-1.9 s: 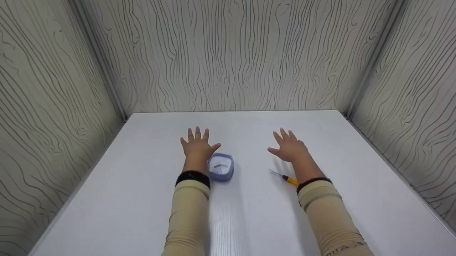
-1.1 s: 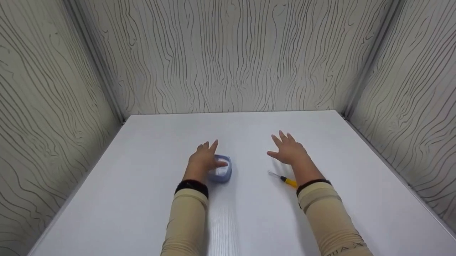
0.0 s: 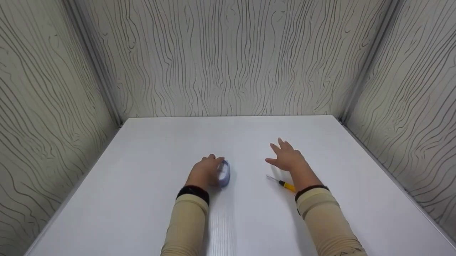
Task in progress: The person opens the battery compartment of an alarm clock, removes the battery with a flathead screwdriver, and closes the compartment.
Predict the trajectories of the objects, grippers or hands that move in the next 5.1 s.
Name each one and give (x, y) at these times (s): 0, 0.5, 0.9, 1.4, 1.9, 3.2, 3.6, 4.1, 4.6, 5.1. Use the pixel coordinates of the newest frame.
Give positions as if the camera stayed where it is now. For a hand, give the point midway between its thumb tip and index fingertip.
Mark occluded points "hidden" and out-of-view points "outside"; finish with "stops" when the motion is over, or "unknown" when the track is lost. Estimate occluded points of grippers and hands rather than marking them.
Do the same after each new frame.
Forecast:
light blue alarm clock: (220, 174) (221, 175) (226, 171) (232, 169) (236, 171) (243, 154) (245, 155) (244, 158) (244, 163) (243, 176)
light blue battery cover: hidden hidden hidden hidden hidden hidden (245, 167) (244, 167) (245, 168) (245, 180)
left hand: (228, 178) (229, 179) (234, 175) (241, 172) (245, 173) (241, 158) (242, 157) (240, 157) (243, 171) (243, 187)

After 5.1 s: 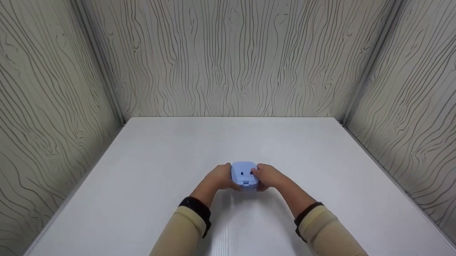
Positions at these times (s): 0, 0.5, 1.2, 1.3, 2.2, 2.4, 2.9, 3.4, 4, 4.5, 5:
light blue alarm clock: (244, 176) (243, 184) (243, 186) stops
light blue battery cover: (246, 179) (244, 186) (243, 189) (243, 189) (241, 189) (239, 189) (240, 188) (239, 189) (239, 184) (242, 179) (263, 175)
left hand: (244, 186) (241, 196) (239, 199) (239, 200) (245, 190) stops
right hand: (258, 179) (255, 186) (255, 189) (256, 188) (247, 196) (247, 197) (248, 197) (249, 197) (248, 193) (252, 186) (271, 182)

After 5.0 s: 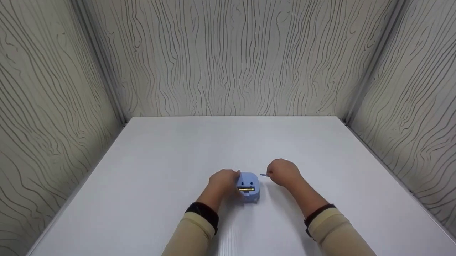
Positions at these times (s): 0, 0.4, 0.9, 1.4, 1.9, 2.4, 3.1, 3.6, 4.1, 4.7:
yellow-handled flathead screwdriver: (295, 186) (295, 186) (295, 186) (295, 186) (295, 186) (289, 183) (284, 177) (280, 177) (273, 179) (270, 176)
right hand: (274, 182) (276, 185) (275, 189) (275, 187) (291, 186) (297, 192) (291, 186) (286, 187) (279, 187) (277, 183)

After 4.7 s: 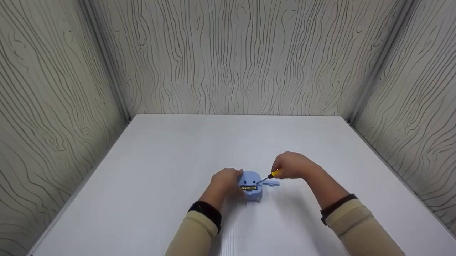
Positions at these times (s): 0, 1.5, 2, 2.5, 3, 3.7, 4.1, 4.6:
yellow-handled flathead screwdriver: (274, 174) (268, 177) (272, 178) (277, 181) (278, 185) (278, 186) (281, 184) (288, 177)
right hand: (279, 183) (277, 186) (279, 186) (282, 189) (282, 194) (283, 195) (285, 192) (294, 187)

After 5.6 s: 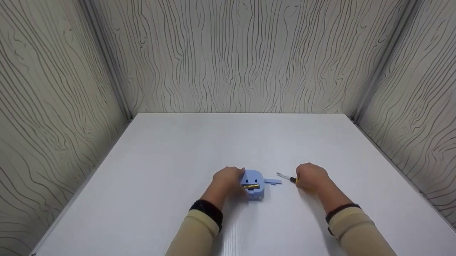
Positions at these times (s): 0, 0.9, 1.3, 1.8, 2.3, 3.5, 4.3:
right hand: (304, 189) (300, 188) (287, 183) (275, 184) (268, 189) (263, 193) (261, 191)

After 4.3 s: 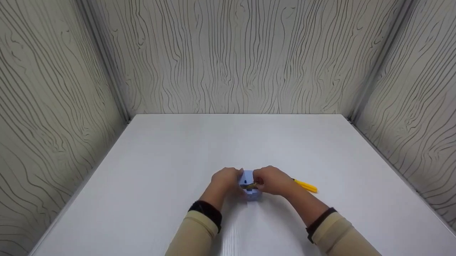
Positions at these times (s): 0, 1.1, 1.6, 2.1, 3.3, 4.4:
gold and black battery: (252, 186) (265, 170) (268, 165) (268, 168) (265, 172) (265, 172)
right hand: (260, 191) (275, 176) (278, 172) (277, 174) (277, 179) (274, 186)

